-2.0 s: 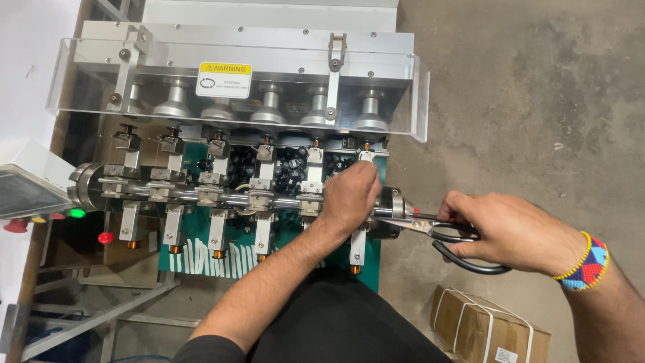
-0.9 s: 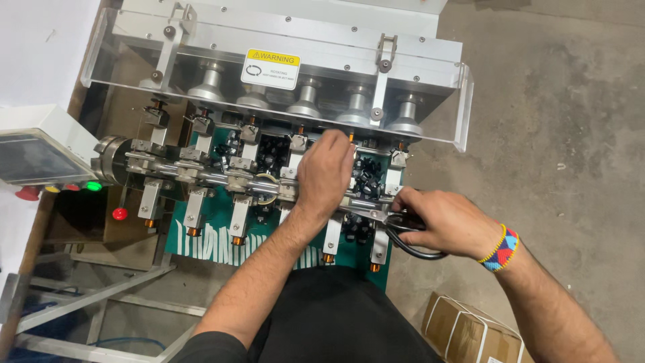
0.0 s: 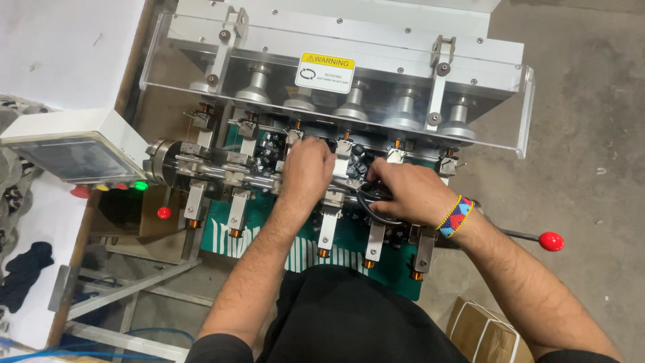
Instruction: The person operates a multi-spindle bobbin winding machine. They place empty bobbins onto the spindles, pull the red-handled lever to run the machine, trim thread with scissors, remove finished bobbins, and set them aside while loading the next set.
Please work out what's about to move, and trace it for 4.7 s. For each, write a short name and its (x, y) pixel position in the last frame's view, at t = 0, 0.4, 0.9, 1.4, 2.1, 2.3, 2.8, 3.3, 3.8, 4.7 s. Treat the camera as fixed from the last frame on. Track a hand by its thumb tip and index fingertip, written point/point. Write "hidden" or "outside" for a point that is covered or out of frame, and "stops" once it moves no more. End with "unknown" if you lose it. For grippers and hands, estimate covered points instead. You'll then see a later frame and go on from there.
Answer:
black-handled scissors: (363, 195) (405, 239) (334, 197) (305, 195) (240, 161) (225, 159) (222, 197) (176, 152) (175, 194) (244, 262)
left hand: (334, 155)/(327, 156) (354, 167)/(350, 166) (294, 135)/(285, 139) (291, 137)/(285, 139) (246, 135)/(236, 140) (239, 131)/(232, 133) (259, 147)/(256, 148) (195, 125)/(188, 127) (191, 120)/(185, 121) (188, 119)/(185, 120)
right hand: (375, 211)/(375, 177) (419, 258)/(414, 224) (356, 211)/(361, 176) (339, 214)/(339, 183) (285, 192)/(292, 152) (273, 180)/(276, 153) (284, 229)/(289, 197) (225, 182)/(238, 148) (245, 223)/(247, 195) (296, 285)/(295, 268)

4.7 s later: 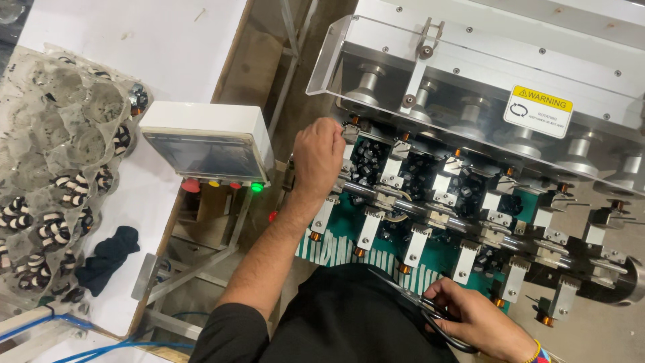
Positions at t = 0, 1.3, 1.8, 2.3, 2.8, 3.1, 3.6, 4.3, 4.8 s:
black-handled scissors: (421, 305) (427, 318) (423, 323) (462, 293) (476, 248) stops
copper-wound black bobbin: (547, 321) (547, 321) (547, 321) (547, 321) (547, 321) (547, 321) (547, 321) (547, 321) (484, 358)
left hand: (341, 131)/(338, 132) (403, 154)/(392, 153) (417, 163)/(401, 165) (418, 164)/(403, 163) (459, 176)/(458, 174) (450, 162)/(452, 164) (565, 258)/(553, 245) (483, 293)/(476, 301) (464, 360)/(478, 346)
right hand: (432, 321)/(425, 300) (437, 338)/(433, 311) (432, 341)/(431, 324) (461, 293)/(467, 280) (469, 267)/(480, 256) (449, 311)/(453, 299) (472, 353)/(474, 344) (540, 322)/(524, 304) (477, 326)/(467, 345)

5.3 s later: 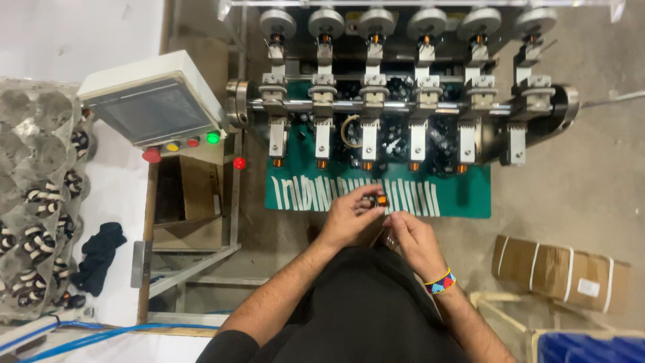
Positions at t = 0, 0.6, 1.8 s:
copper-wound black bobbin: (379, 201) (388, 210) (152, 271)
left hand: (380, 210)/(380, 189) (383, 218)/(390, 203) (162, 261)/(141, 262)
right hand: (395, 216)/(387, 226) (386, 234)/(383, 236) (410, 227)/(416, 217)

